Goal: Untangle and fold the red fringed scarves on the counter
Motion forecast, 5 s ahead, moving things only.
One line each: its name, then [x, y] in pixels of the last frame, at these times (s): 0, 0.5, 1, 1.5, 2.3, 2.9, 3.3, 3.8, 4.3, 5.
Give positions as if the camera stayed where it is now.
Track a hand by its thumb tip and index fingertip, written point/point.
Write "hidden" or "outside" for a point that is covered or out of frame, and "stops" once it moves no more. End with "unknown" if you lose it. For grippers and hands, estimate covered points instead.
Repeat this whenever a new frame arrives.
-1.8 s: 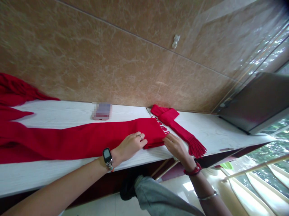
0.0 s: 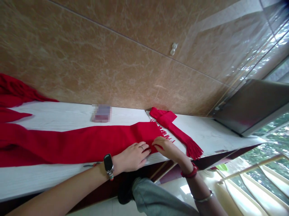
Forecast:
left hand: [147, 160]/[151, 152] [150, 163]/[150, 156] [149, 163]/[152, 157] [148, 165]/[152, 157] [148, 161]/[153, 156] [141, 144]/[141, 135] [138, 149]/[136, 135] [140, 147]/[141, 138] [153, 146]/[154, 144] [140, 130]/[145, 132]
right hand: [157, 145]/[152, 147] [161, 144]/[155, 145] [160, 138]/[151, 135] [154, 133]/[146, 130] [142, 135]/[137, 128] [147, 136]/[144, 129] [147, 137]/[144, 129] [163, 141]/[158, 138] [167, 146]/[158, 144] [158, 132]/[154, 132]

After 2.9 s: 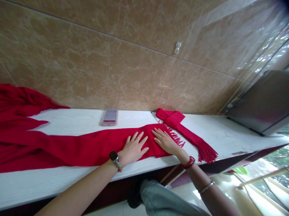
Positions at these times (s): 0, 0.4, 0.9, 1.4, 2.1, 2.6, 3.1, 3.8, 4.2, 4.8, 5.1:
left hand: [148, 147]/[148, 138] [146, 152]/[143, 138] [148, 150]/[149, 140] [162, 148]/[162, 146] [147, 132]/[152, 134] [149, 137]/[153, 139] [148, 142]/[152, 144] [150, 148]/[153, 149] [158, 149]/[158, 146] [156, 157]/[158, 146] [152, 152]/[157, 143]
right hand: [154, 139]/[151, 131] [155, 139]/[151, 131] [171, 143]/[166, 141] [176, 149]/[166, 146] [165, 134]/[161, 134] [170, 139]/[167, 141] [172, 143]/[164, 139] [174, 145]/[169, 145] [168, 141]/[161, 142] [168, 139]/[159, 135] [167, 141]/[159, 140]

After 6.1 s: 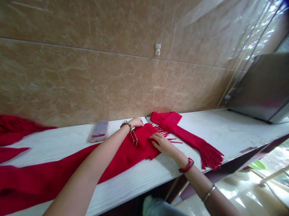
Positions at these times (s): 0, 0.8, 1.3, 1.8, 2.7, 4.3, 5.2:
long red fringed scarf: [106, 158] [108, 158] [108, 159] [109, 158] [108, 158] [103, 156] [98, 160]
left hand: [143, 127]/[143, 128] [146, 127]/[144, 126] [145, 128]/[144, 126] [146, 126]/[145, 125] [140, 131]/[139, 126] [151, 145]/[150, 135] [70, 177]/[74, 154]
right hand: [153, 142]/[148, 139] [155, 142]/[151, 140] [162, 143]/[159, 146] [163, 144]/[163, 148] [155, 149]/[154, 151] unknown

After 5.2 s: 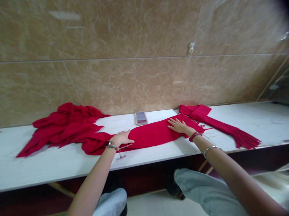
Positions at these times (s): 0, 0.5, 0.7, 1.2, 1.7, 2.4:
left hand: [135, 141]/[132, 129] [121, 138]/[123, 129] [131, 134]/[133, 128] [129, 135]/[132, 134] [127, 126]/[128, 127] [141, 133]/[143, 130]
right hand: [168, 127]/[167, 122] [168, 126]/[167, 121] [156, 127]/[153, 122] [147, 136]/[143, 131] [147, 136]/[143, 131] [147, 135]/[145, 129]

